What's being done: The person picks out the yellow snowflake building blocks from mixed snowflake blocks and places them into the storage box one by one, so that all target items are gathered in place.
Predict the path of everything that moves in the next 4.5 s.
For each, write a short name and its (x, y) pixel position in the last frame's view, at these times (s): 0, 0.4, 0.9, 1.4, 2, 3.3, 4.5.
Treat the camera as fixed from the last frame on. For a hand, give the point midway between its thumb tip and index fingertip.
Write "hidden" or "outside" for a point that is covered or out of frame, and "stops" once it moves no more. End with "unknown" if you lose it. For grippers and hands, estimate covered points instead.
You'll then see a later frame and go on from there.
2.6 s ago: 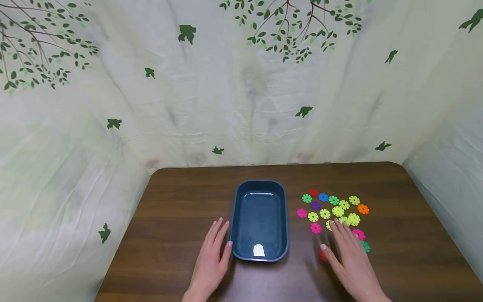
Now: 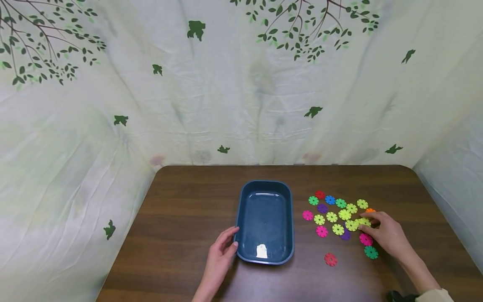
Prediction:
yellow snowflake block: (364, 222) (365, 223) (367, 223) (363, 222) (348, 220) (304, 224) (270, 232)
right hand: (351, 222) (355, 222) (360, 219) (357, 219) (343, 218) (299, 220) (263, 230)

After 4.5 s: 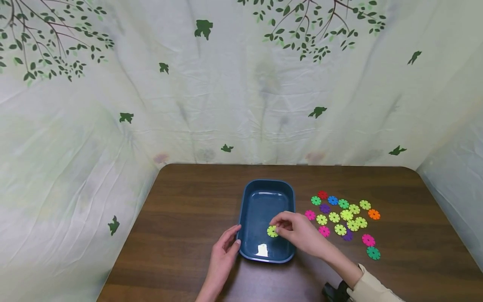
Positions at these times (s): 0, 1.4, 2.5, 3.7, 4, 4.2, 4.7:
yellow snowflake block: (272, 231) (255, 222) (251, 229) (252, 236) stops
right hand: (266, 229) (246, 219) (241, 224) (243, 218) (244, 214) (246, 215) (258, 218)

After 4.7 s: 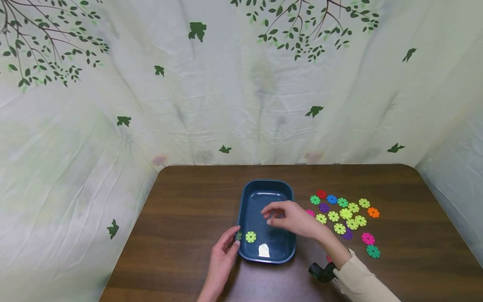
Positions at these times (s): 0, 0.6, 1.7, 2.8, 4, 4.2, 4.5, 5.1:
right hand: (257, 218) (288, 222) (340, 219) (351, 221) (351, 223) (352, 221) (357, 220) (343, 218)

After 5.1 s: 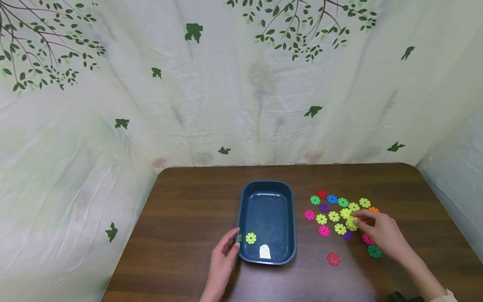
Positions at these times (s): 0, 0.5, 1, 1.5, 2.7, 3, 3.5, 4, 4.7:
yellow snowflake block: (352, 223) (333, 215) (317, 213) (301, 208) (277, 215) (271, 215) (261, 217) (254, 222) (252, 227)
right hand: (344, 218) (324, 213) (309, 211) (293, 207) (268, 211) (261, 211) (251, 213) (247, 217) (245, 221)

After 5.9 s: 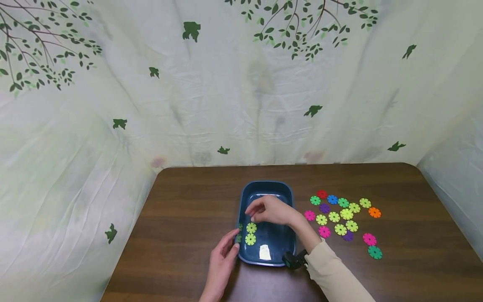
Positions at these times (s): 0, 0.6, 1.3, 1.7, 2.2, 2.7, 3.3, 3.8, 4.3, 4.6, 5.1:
right hand: (243, 216) (253, 221) (286, 221) (309, 229) (336, 230) (344, 218) (342, 213) (339, 214) (343, 211) (341, 210) (332, 211)

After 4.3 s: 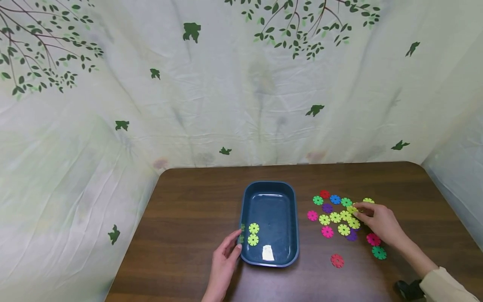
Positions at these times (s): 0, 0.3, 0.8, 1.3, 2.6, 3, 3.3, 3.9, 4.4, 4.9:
yellow snowflake block: (352, 210) (350, 211) (341, 211) (331, 210) (296, 203) (287, 207) (283, 212) (275, 215) (267, 217) (260, 215)
right hand: (346, 211) (345, 210) (335, 211) (325, 209) (290, 201) (279, 204) (276, 209) (268, 212) (260, 213) (252, 211)

